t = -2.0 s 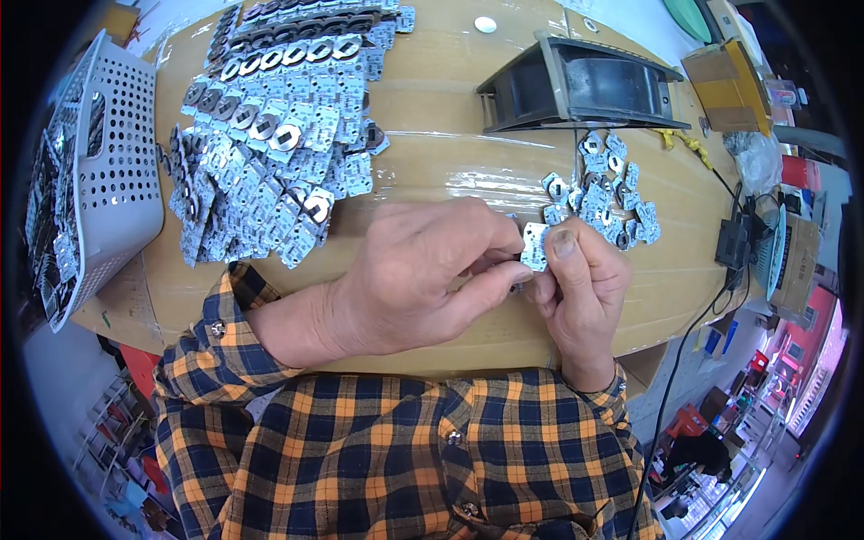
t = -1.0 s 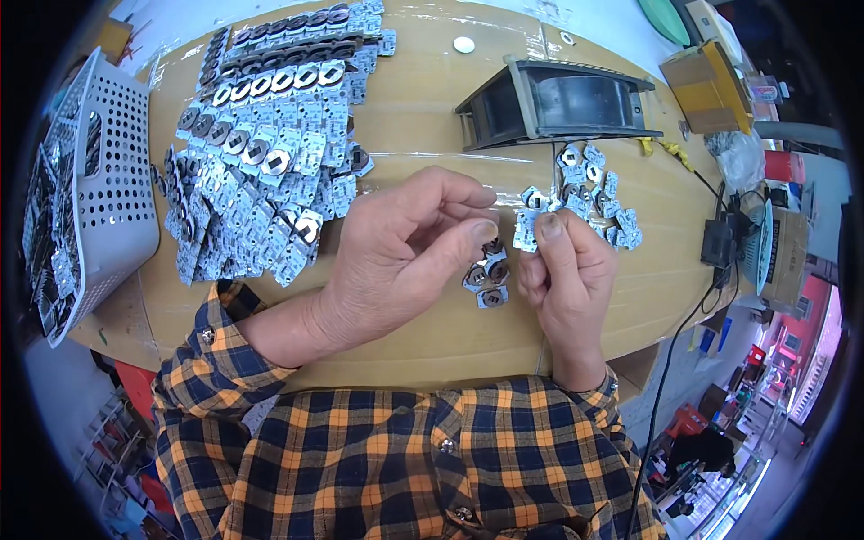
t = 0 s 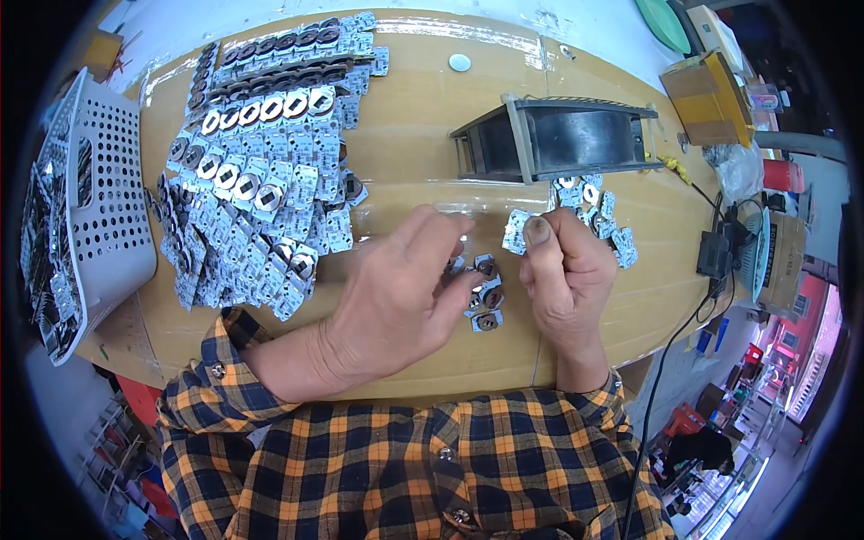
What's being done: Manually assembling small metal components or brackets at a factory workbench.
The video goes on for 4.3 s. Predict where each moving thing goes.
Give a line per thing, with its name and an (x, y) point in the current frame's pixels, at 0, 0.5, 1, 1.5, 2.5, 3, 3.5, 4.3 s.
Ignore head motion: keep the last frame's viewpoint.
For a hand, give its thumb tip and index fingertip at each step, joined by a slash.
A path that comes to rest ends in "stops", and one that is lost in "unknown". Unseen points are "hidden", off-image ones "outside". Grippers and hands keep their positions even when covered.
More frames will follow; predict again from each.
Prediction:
small pale blue circuit board piece: (518, 232) (521, 240) (513, 252) (516, 234) (507, 254) (512, 251) (516, 273) (531, 297)
left hand: (465, 279)/(470, 238) (473, 279)/(479, 241) (468, 265)/(478, 237) (464, 267)/(466, 247) (470, 262)/(482, 239) (465, 263)/(474, 241) (486, 277)/(499, 243) (506, 321)/(498, 312)
right hand: (539, 222)/(526, 253) (535, 234)/(533, 252) (519, 252)/(526, 259) (523, 231)/(531, 243) (517, 250)/(522, 257) (523, 247)/(526, 254) (535, 248)/(524, 293) (558, 276)/(545, 312)

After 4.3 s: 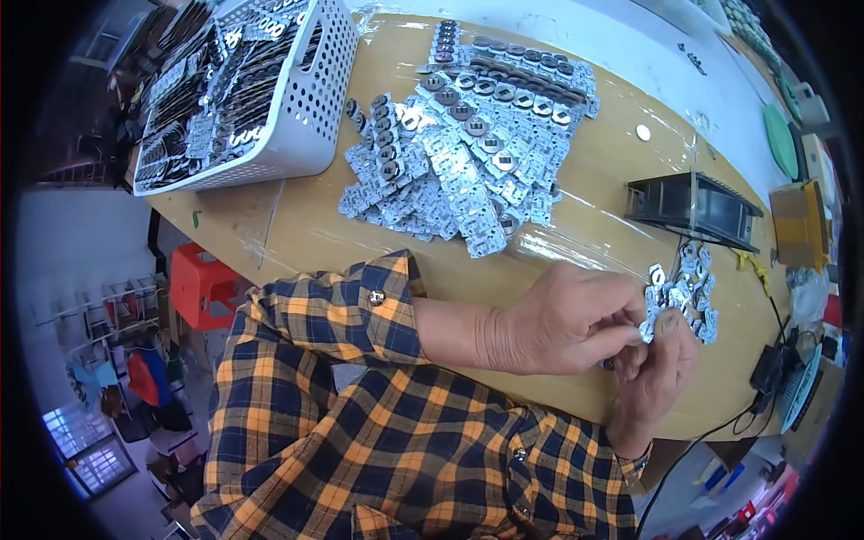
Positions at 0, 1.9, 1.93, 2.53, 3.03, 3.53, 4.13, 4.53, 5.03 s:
pale blue circuit board strip with metal rings: (479, 121) (529, 293) (529, 290) (631, 306) (622, 295) (609, 305) (604, 311) (606, 296) (616, 297)
small pale blue circuit board piece: hidden hidden hidden (656, 315) (637, 306) (664, 305) hidden hidden hidden
small pale blue circuit board piece: hidden hidden hidden hidden hidden hidden (624, 335) (641, 316) (632, 318)
left hand: (632, 333)/(631, 322) (567, 328)/(551, 317) (567, 322)/(551, 314) (613, 309)/(641, 298) (599, 290)/(629, 279) (612, 309)/(628, 300) (620, 326)/(623, 320) (620, 304)/(638, 291) (603, 296)/(638, 292)
right hand: (669, 320)/(649, 348) (595, 336)/(605, 354) (596, 334)/(606, 352) (671, 313)/(647, 318) (651, 306)/(628, 319) (664, 311)/(654, 319) (636, 333)/(622, 339) (654, 312)/(633, 332) (646, 314)/(622, 329)

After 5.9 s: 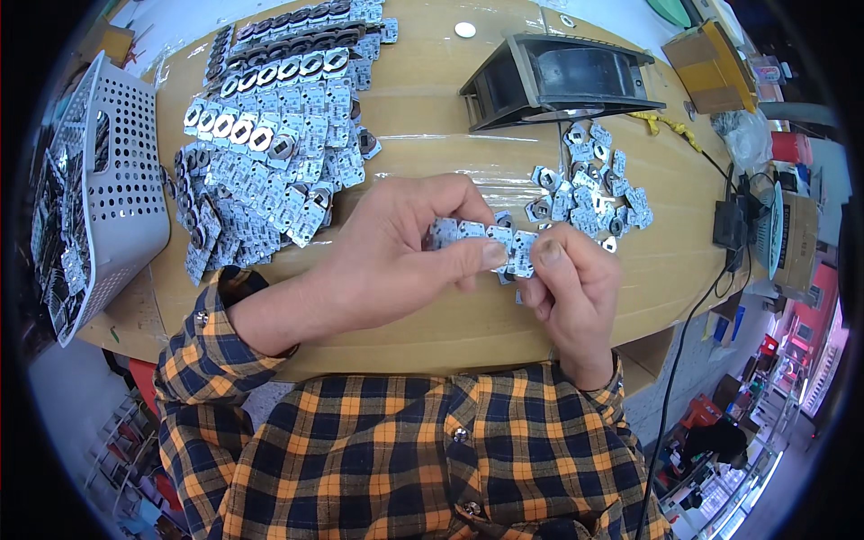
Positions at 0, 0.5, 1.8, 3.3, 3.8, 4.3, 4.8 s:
pale blue circuit board strip with metal rings: (475, 242) (492, 239) (491, 254) (494, 241) (485, 220) (488, 223) (506, 231)
small pale blue circuit board piece: hidden hidden hidden (532, 243) (519, 227) (525, 224) hidden
left hand: (500, 256)/(504, 240) (483, 243)/(502, 222) (504, 263)/(522, 245) (478, 245)/(509, 225) (470, 226)/(497, 204) (469, 220)/(497, 202) (498, 235)/(519, 210)
right hand: (535, 247)/(525, 272) (556, 229)/(541, 264) (535, 261)/(531, 275) (550, 226)/(539, 268) (539, 209)/(528, 248) (543, 203)/(536, 245) (571, 241)/(555, 266)

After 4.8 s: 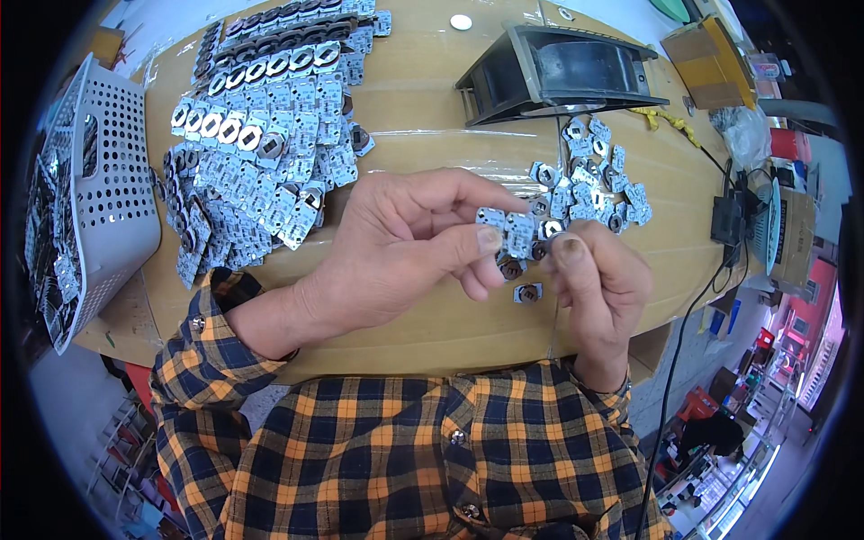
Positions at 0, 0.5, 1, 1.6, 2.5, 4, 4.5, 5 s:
pale blue circuit board strip with metal rings: (505, 229) (505, 238) (503, 222) (498, 220) (509, 246) (515, 229) hidden hidden
pale blue circuit board strip with metal rings: (274, 76) (274, 76) (274, 76) (274, 76) (274, 76) (274, 76) (274, 76) (315, 62)
left hand: (497, 234)/(518, 207) (493, 240)/(510, 215) (481, 231)/(504, 207) (468, 226)/(491, 208) (487, 253)/(506, 240) (499, 250)/(504, 221) (364, 164)/(377, 147) (290, 109)/(318, 74)
right hand: (572, 239)/(554, 265) (533, 242)/(524, 256) (540, 210)/(529, 247) (533, 210)/(525, 251) (553, 221)/(542, 260) (545, 214)/(532, 257) (577, 234)/(575, 256) (512, 237)/(513, 253)

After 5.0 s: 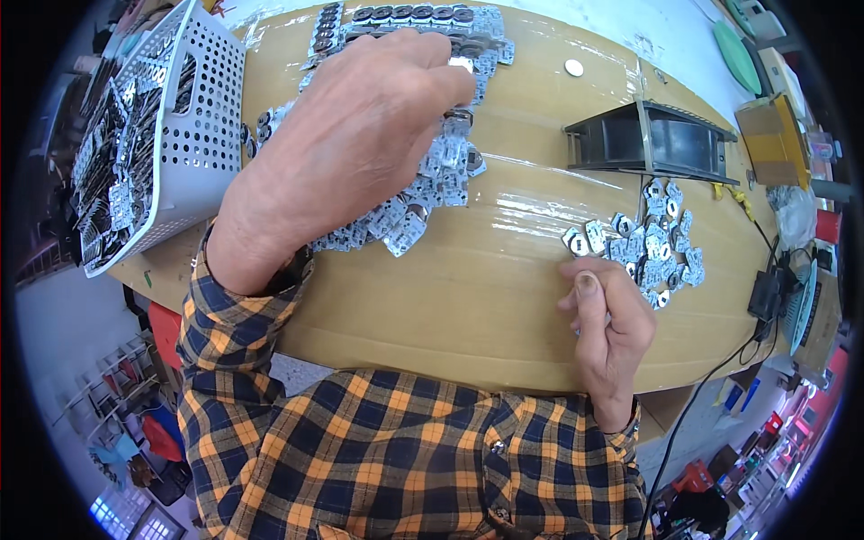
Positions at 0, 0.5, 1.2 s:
pale blue circuit board strip with metal rings: (445, 74) (570, 274) (557, 287)
left hand: (414, 112)/(449, 87) (521, 304)/(551, 290) (552, 292)/(560, 273)
right hand: (584, 276)/(582, 291) (607, 279)/(584, 286) (614, 288)/(592, 310)

